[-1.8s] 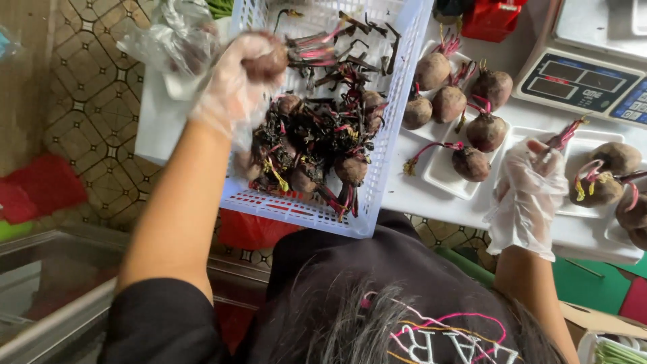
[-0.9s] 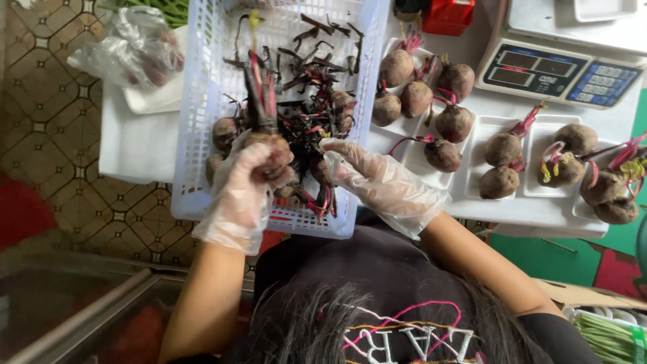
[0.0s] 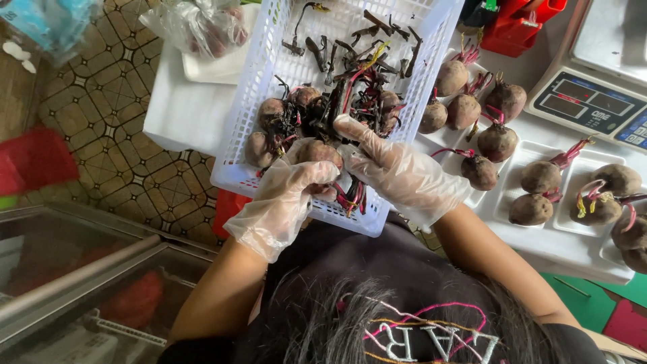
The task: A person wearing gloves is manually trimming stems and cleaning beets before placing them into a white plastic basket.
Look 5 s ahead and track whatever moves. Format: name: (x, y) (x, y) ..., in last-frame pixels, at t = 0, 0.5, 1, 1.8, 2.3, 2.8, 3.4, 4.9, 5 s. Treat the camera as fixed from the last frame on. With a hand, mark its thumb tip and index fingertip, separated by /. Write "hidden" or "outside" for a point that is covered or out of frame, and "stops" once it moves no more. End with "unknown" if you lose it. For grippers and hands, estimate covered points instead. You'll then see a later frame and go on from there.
large beet with long red stems: (318, 160) (315, 156) (322, 140) (330, 136) (331, 143) (336, 143) (323, 141) (333, 147) (334, 146)
left hand: (334, 176)/(334, 168) (326, 156)/(322, 143) (336, 151)/(300, 122) (343, 155)/(316, 113) (343, 162)/(307, 123) (307, 131)/(319, 126) (344, 165)/(345, 147) (353, 171)/(318, 125) (360, 172)/(326, 125)
right hand: (349, 146)/(341, 107) (378, 152)/(367, 110) (354, 147)/(345, 114) (376, 116)/(364, 102) (363, 146)/(353, 117) (367, 139)/(359, 113) (378, 126)/(368, 99) (381, 147)/(355, 102) (377, 147)/(357, 99)

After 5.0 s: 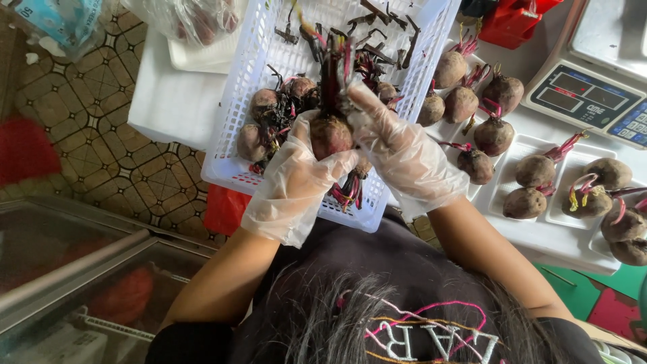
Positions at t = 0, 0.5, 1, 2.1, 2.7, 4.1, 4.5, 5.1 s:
large beet with long red stems: (331, 138) (319, 130) (323, 138) (303, 126) (323, 142) (317, 138) (324, 140) (319, 135)
left hand: (357, 165)/(322, 115) (334, 153)/(317, 125) (323, 149)/(319, 111) (311, 140)/(302, 104) (341, 179)/(292, 116) (323, 146)/(303, 120) (340, 163)/(312, 116) (329, 149)/(319, 114)
right hand: (375, 139)/(356, 89) (374, 126)/(368, 76) (369, 139)/(350, 95) (406, 109)/(405, 73) (360, 148)/(347, 105) (354, 148)/(344, 108) (362, 146)/(347, 117) (384, 125)/(377, 91)

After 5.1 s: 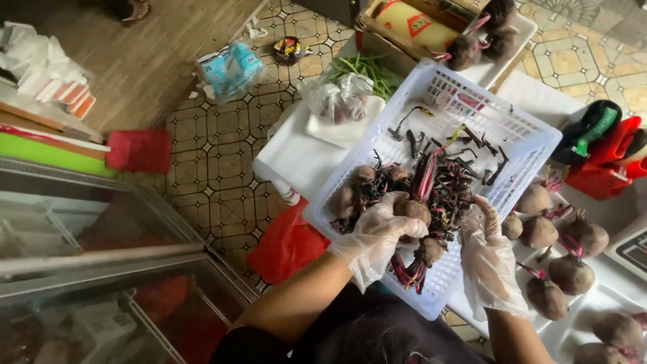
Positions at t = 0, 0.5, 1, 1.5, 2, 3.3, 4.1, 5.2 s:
left hand: (419, 229)/(413, 200) (412, 224)/(417, 217) (435, 248)/(417, 209) (396, 225)/(407, 236) (438, 249)/(412, 208) (433, 244)/(416, 197) (391, 203)/(393, 194) (415, 251)/(400, 203)
right hand: (468, 227)/(468, 199) (461, 234)/(459, 202) (456, 239)/(454, 194) (447, 241)/(449, 203) (443, 232)/(443, 202) (455, 221)/(458, 184) (450, 234)/(454, 203) (447, 240)/(447, 205)

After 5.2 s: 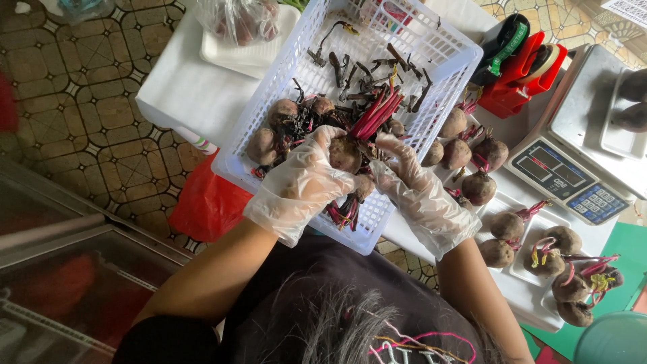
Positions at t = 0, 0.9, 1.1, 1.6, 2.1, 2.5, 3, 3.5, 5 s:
large beet with long red stems: (345, 155) (346, 159) (349, 159) (350, 162) (339, 159) (348, 163) stops
left hand: (347, 189)/(327, 138) (361, 194)/(351, 151) (367, 192)/(357, 148) (365, 189)/(346, 141) (372, 187)/(349, 139) (360, 179)/(346, 143) (375, 189)/(354, 141) (383, 195)/(343, 135) (374, 199)/(362, 141)
right hand: (380, 175)/(378, 136) (387, 175)/(367, 135) (382, 171)/(369, 133) (430, 160)/(425, 122) (404, 158)/(403, 139) (385, 170)/(380, 138) (416, 142)/(415, 97) (419, 144)/(406, 115) (387, 189)/(392, 137)

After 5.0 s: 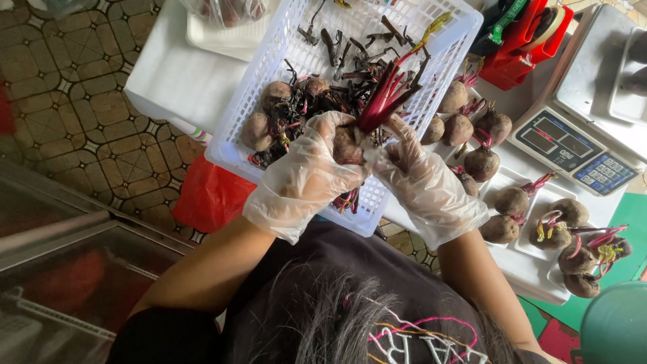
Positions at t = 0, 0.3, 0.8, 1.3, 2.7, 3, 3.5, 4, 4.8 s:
left hand: (372, 179)/(357, 120) (378, 179)/(357, 116) (359, 155)/(365, 122) (353, 150)/(356, 144) (360, 206)/(329, 130) (368, 190)/(327, 115) (383, 185)/(366, 124) (372, 175)/(351, 115) (373, 177)/(355, 124)
right hand: (385, 169)/(388, 115) (383, 165)/(389, 113) (394, 162)/(382, 119) (397, 164)/(375, 126) (393, 162)/(374, 122) (401, 162)/(373, 118) (408, 157)/(399, 106) (414, 166)/(391, 111) (397, 162)/(390, 125)

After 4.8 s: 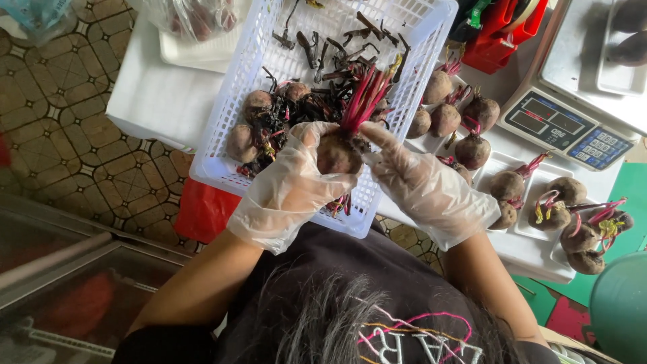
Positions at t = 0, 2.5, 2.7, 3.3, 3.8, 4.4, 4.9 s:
large beet with long red stems: (340, 155) (339, 154) (325, 150) (313, 149) (310, 154) (316, 162) (322, 160)
right hand: (379, 163)/(368, 127) (378, 139)/(363, 126) (376, 137)/(365, 114) (360, 127)/(365, 95) (374, 114)/(365, 88) (358, 144)/(352, 107) (337, 117)/(338, 92)

